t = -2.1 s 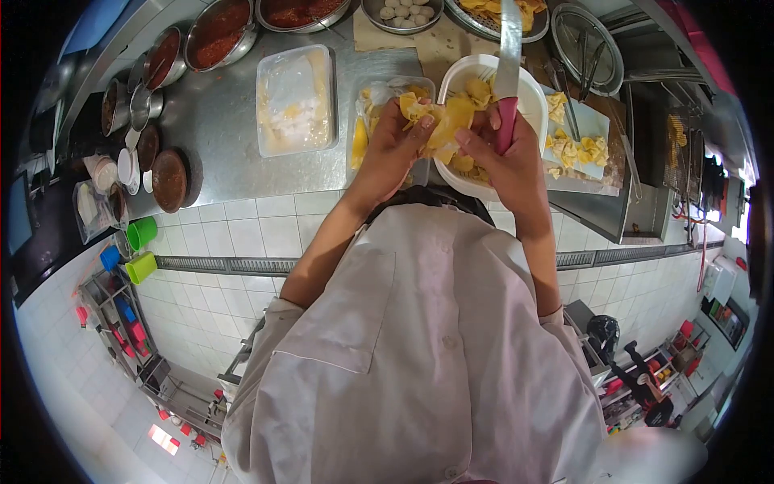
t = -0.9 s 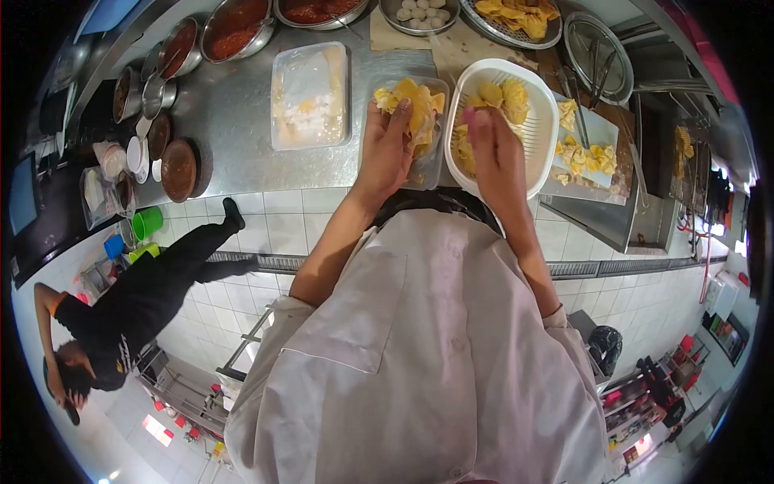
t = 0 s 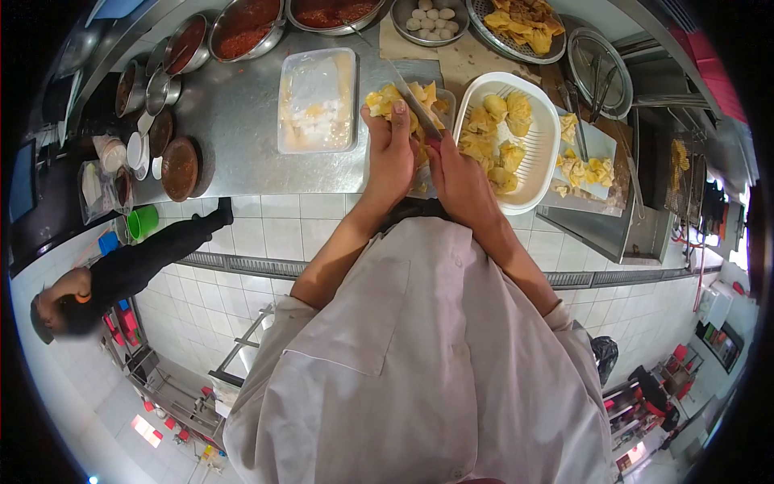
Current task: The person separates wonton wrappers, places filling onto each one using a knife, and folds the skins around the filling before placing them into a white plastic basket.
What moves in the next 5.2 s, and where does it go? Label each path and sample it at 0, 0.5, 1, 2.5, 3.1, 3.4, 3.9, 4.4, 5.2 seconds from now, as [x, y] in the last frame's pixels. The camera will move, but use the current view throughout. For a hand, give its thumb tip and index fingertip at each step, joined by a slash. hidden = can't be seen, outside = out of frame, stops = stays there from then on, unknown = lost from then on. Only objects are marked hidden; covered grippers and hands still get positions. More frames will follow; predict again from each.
pink-handled knife: [417, 106] [416, 102] [410, 90] [487, 121] [489, 108] [525, 113] [469, 140] [504, 133] [512, 141]
yellow wonton: [389, 103] [406, 99] [412, 90] [460, 146] [455, 159] [446, 120] [453, 112] [441, 120] [542, 191]
left hand: [396, 105]/[398, 101] [412, 104]/[407, 100] [412, 95]/[415, 80] [460, 155]/[460, 121] [464, 173]/[467, 126] [456, 115]/[443, 96] [454, 99]/[441, 90] [442, 118]/[422, 92] [545, 211]/[551, 123]
right hand: [431, 154]/[438, 142] [427, 146]/[438, 140] [425, 143]/[430, 132] [469, 143]/[480, 141] [478, 141]/[482, 138] [497, 138]/[501, 130] [460, 149]/[461, 158] [500, 165]/[507, 163] [544, 174]/[543, 171]

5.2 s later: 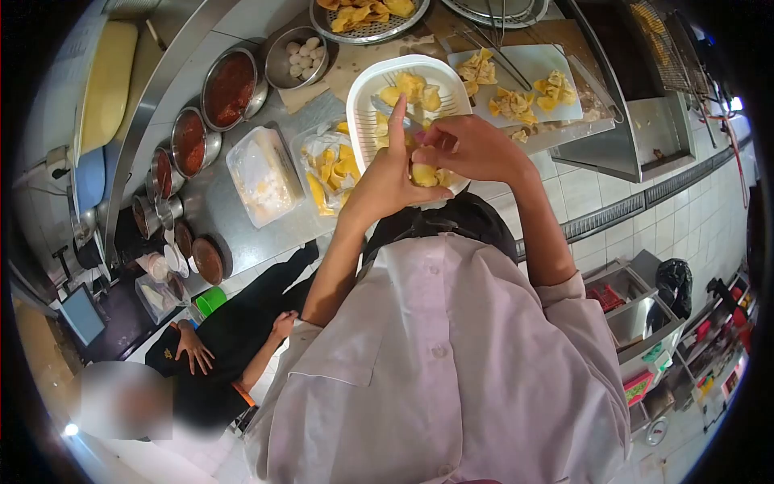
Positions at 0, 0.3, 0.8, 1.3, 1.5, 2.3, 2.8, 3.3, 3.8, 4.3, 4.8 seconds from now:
pink-handled knife: [417, 123] [396, 115] stops
yellow wonton: [427, 173] [453, 167] [448, 174] [434, 142] [433, 141] [414, 129] [397, 139] [406, 153] [479, 135] [514, 56] [527, 58]
left hand: [446, 189]/[399, 98] [467, 182]/[412, 98] [464, 182]/[434, 111] [428, 127]/[416, 110] [409, 117]/[424, 111] [387, 105]/[413, 99] [377, 133]/[389, 121] [388, 149]/[399, 133] [446, 128]/[453, 132] [488, 89]/[487, 91] [344, 169]/[346, 163]
right hand: [426, 152]/[433, 145] [436, 148]/[435, 140] [451, 145]/[447, 141] [454, 101]/[447, 108] [464, 121]/[457, 118] [437, 144]/[437, 141] [418, 147]/[426, 120] [399, 183]/[399, 139] [474, 149]/[485, 114] [529, 65]/[519, 38] [526, 84]/[523, 70]

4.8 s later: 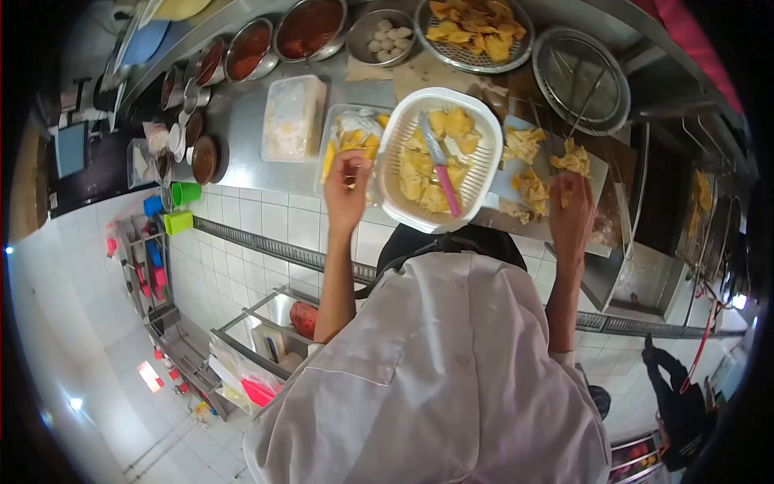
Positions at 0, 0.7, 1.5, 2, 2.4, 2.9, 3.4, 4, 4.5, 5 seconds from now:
pink-handled knife: [439, 163] [430, 149] [506, 199] [521, 184] [523, 188] [520, 204] [501, 189] [520, 195] [490, 180] [425, 160]
yellow wonton: hidden hidden hidden hidden [418, 145] [418, 153] [452, 175] stops
yellow wonton: hidden hidden hidden hidden hidden hidden [416, 147] [423, 139] [396, 144] [397, 151]
left hand: [363, 162]/[367, 158] [397, 170]/[403, 162] [423, 174]/[429, 166] [423, 140]/[443, 118] [439, 150]/[451, 125] [431, 176]/[432, 137] [422, 149]/[428, 129] [419, 161]/[430, 130] [381, 124]/[411, 135] [364, 122]/[401, 128]
right hand: [553, 185]/[559, 172] [438, 172]/[450, 171] [503, 228]/[509, 224] [524, 218]/[528, 211] [531, 220]/[534, 213] [521, 236]/[525, 229] [505, 223]/[508, 215] [523, 227]/[527, 221] [487, 217]/[492, 203] [438, 201]/[446, 183]

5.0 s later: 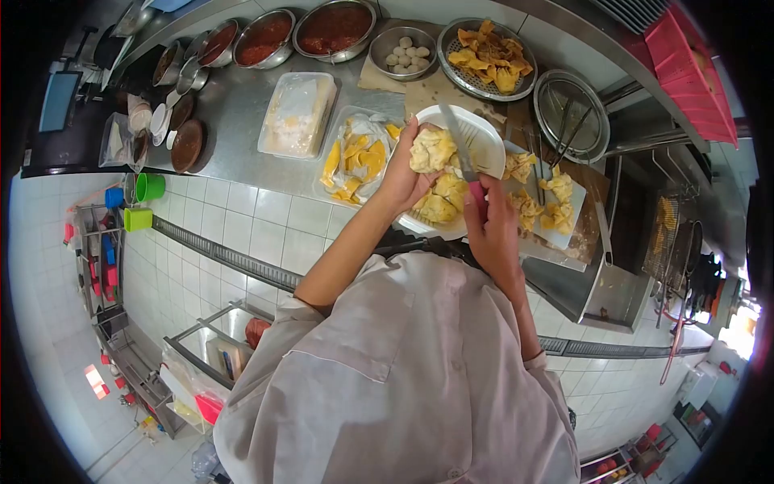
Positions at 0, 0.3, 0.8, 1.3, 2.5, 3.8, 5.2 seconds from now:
pink-handled knife: [464, 157] [466, 161] [456, 163] [454, 150] [454, 143] [387, 169] [357, 144]
yellow wonton: [432, 149] [432, 142] [434, 142] [442, 138] [455, 133] [372, 157] [350, 135]
left hand: [406, 117]/[438, 129] [404, 113]/[436, 122] [405, 103]/[443, 120] [416, 94]/[455, 118] [429, 105]/[458, 106] [337, 126]/[385, 134] [338, 117]/[358, 110]
right hand: [470, 197]/[478, 181] [470, 203]/[478, 186] [457, 202]/[466, 185] [453, 193]/[462, 186] [457, 186]/[468, 174] [404, 193]/[406, 177] [351, 180]/[362, 173]

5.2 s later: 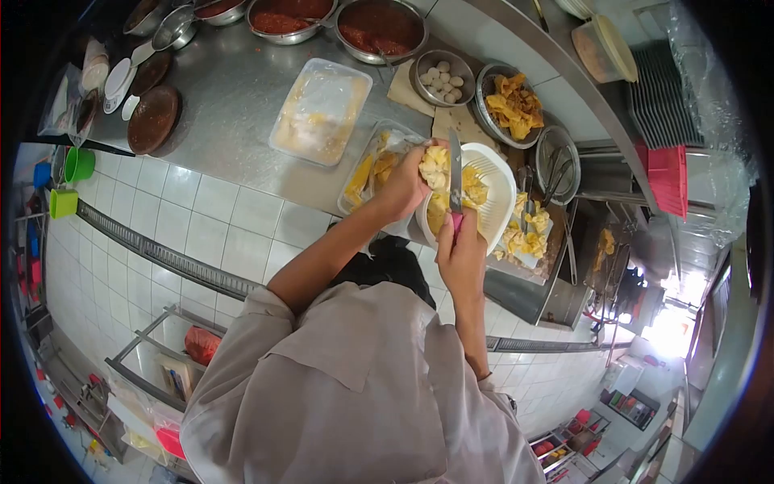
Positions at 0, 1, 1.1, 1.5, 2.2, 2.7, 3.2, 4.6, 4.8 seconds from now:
pink-handled knife: [456, 184] [469, 195] [470, 190] [470, 184] [461, 196] [479, 206] [463, 218] [450, 227] [450, 227]
yellow wonton: [435, 167] [474, 183] [477, 182] [473, 178] [462, 185] [469, 183] [462, 187] [323, 189] [316, 189]
left hand: [422, 143]/[445, 143] [463, 158]/[476, 167] [464, 157]/[479, 166] [457, 148]/[479, 161] [460, 156]/[471, 156] [465, 203]/[467, 169] [465, 202]/[461, 180] [324, 186]/[328, 183] [317, 185]/[321, 183]
right hand: [447, 218]/[454, 213] [451, 217]/[461, 215] [452, 215]/[462, 212] [454, 213]/[463, 212] [451, 219]/[459, 217] [468, 219]/[459, 220] [451, 228]/[451, 232] [399, 199]/[400, 191] [402, 186]/[403, 175]

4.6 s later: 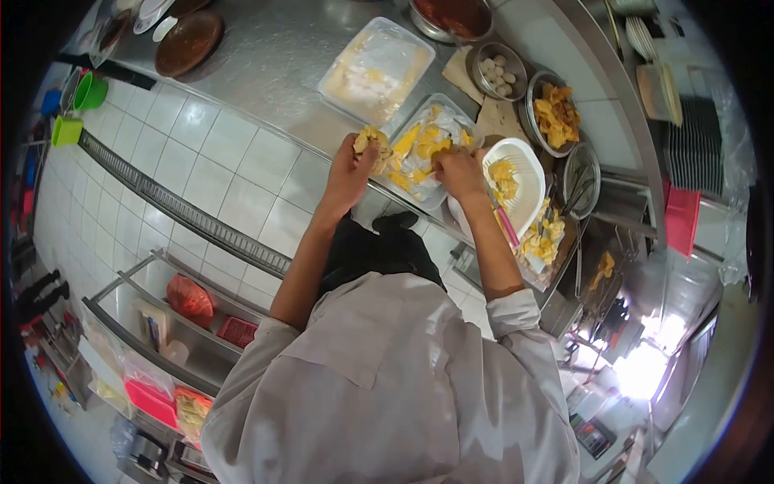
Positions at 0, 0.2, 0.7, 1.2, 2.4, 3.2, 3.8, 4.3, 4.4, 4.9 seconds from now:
yellow wonton: [371, 145] [365, 143] [381, 131] [402, 137] [442, 165] [434, 165] [431, 159] [430, 167] stops
yellow wonton wrapper piece: hidden hidden [432, 140] [446, 151] [448, 175] [437, 157] [437, 167] [435, 157] [435, 159] [444, 163]
left hand: [375, 142]/[377, 141] [369, 140]/[370, 139] [384, 130]/[385, 131] [405, 134]/[405, 132] [442, 171]/[444, 168] [428, 163]/[441, 169] [420, 147]/[443, 151] [429, 154]/[447, 160] [429, 156]/[447, 161] [437, 164]/[446, 161]
right hand: [439, 175]/[440, 167] [442, 163]/[445, 152] [437, 151]/[443, 137] [459, 150]/[461, 143] [455, 167]/[469, 169] [435, 171]/[463, 166] [432, 184]/[436, 197] [428, 198]/[429, 203] [429, 203]/[430, 208] [442, 202]/[437, 198]

